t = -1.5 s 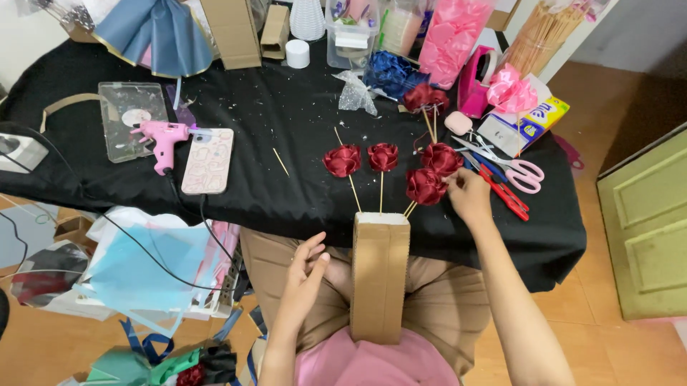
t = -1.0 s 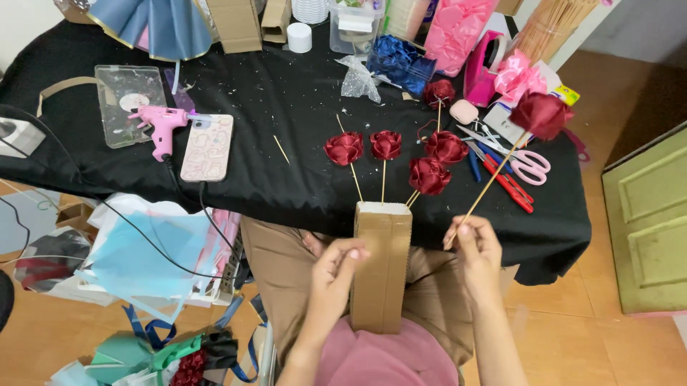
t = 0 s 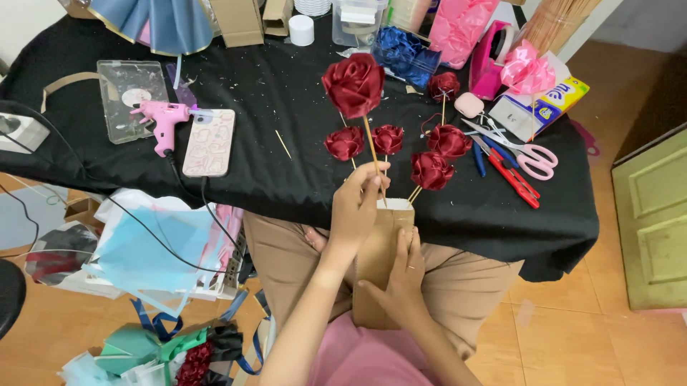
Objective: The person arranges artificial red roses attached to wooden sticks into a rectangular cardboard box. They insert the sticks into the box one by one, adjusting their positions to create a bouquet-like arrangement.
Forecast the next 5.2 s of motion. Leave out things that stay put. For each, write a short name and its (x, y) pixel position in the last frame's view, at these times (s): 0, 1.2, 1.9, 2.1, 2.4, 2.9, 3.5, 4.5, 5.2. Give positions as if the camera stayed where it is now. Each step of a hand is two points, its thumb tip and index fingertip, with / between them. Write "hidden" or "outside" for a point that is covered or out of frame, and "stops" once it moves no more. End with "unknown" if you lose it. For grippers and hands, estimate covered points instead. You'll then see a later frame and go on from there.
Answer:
red satin rose on wooden stick: (353, 86) (386, 78) (388, 84) (387, 85) (392, 91) (389, 93) (394, 102) (390, 113) (384, 129)
left hand: (376, 178)/(388, 168) (384, 176)/(393, 172) (383, 181)/(393, 178) (383, 183)/(391, 179) (385, 185)/(392, 183) (384, 186)/(392, 183) (386, 193)/(393, 190) (387, 166)/(390, 159) (384, 174)/(386, 181)

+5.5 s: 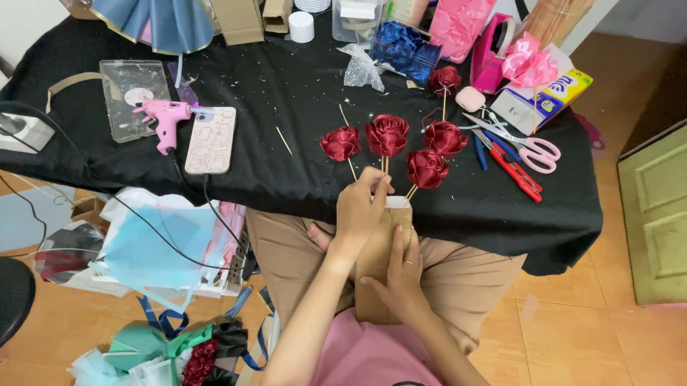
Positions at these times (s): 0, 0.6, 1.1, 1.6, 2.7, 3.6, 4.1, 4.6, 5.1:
red satin rose on wooden stick: (386, 135) (387, 150) (386, 158) (384, 159) (386, 165) (383, 159) stops
red satin rose on wooden stick: (444, 80) (444, 80) (444, 80) (444, 80) (444, 80) (444, 80) (444, 80) (453, 48) (451, 86)
left hand: (385, 179)/(386, 184) (384, 191)/(385, 193) (383, 198)/(382, 203) (380, 192)/(386, 186) (380, 196)/(383, 198) (367, 196)/(373, 181) (269, 229)/(264, 208) (249, 230)/(243, 210) (335, 237)/(351, 224)
right hand: (362, 277)/(400, 228) (361, 278)/(400, 228) (362, 277)/(400, 227) (362, 277)/(400, 227) (363, 279)/(400, 228) (375, 269)/(409, 222) (442, 152)/(448, 154) (454, 136)/(451, 140) (432, 224)/(426, 227)

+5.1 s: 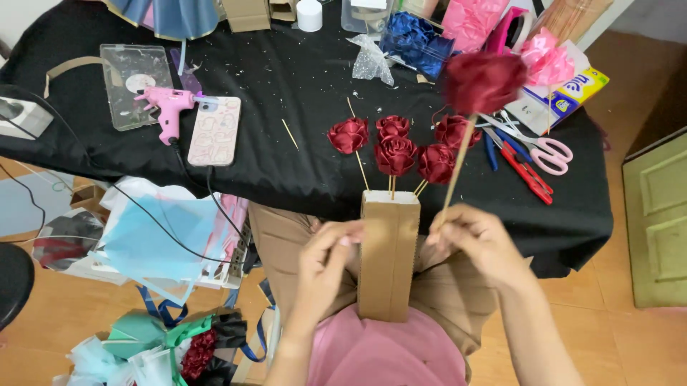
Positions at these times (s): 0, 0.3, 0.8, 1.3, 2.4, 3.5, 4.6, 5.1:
red satin rose on wooden stick: (484, 84) (375, 149) (314, 110) (316, 92) (332, 98) (329, 105) (332, 122) (335, 119)
left hand: (345, 236)/(361, 222) (392, 249)/(401, 232) (354, 191)/(365, 187) (356, 171)/(365, 166) (361, 178)/(368, 175) (361, 182)/(369, 180) (368, 192)/(372, 190) (357, 166)/(364, 156)
right hand: (444, 225)/(436, 227) (392, 264)/(386, 269) (360, 275)/(374, 234) (353, 281)/(363, 237) stops

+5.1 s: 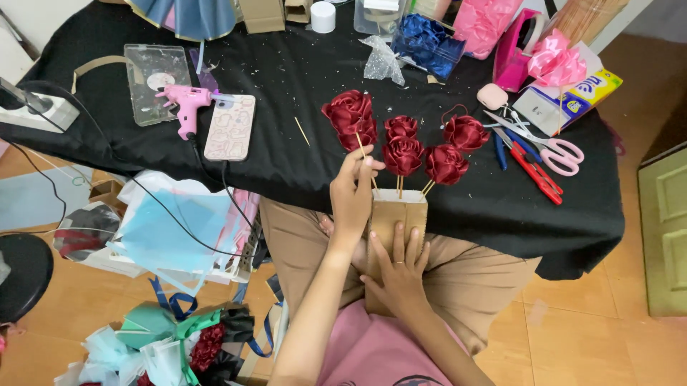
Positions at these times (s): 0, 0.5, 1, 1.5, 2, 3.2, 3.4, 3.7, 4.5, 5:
red satin rose on wooden stick: (348, 112) (343, 116) (358, 147) (357, 152) (364, 155) (367, 164) (370, 163) stops
left hand: (367, 162)/(374, 152) (364, 159)/(372, 158) (374, 185)/(383, 185) (375, 180)/(377, 173) (373, 181)/(383, 179) (380, 192)/(388, 192) (397, 191)/(393, 187) (404, 192)/(398, 186) stops
right hand: (362, 278)/(373, 236) (362, 277)/(373, 236) (365, 281)/(374, 241) (363, 277)/(375, 238) (363, 277)/(376, 239) (376, 267)/(387, 235) (428, 216)/(441, 196) (428, 192)/(427, 194) (431, 197)/(430, 205) (427, 201)/(428, 200)

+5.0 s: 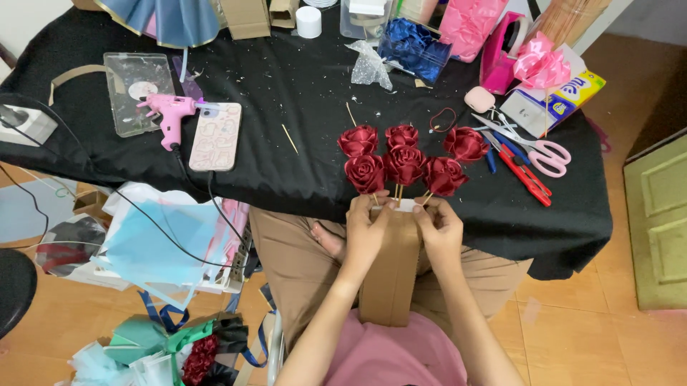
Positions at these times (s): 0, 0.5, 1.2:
left hand: (394, 203)/(389, 198) (355, 198)/(364, 191) (362, 205)/(376, 199)
right hand: (418, 208)/(419, 206) (426, 192)/(419, 187) (416, 194)/(412, 196)

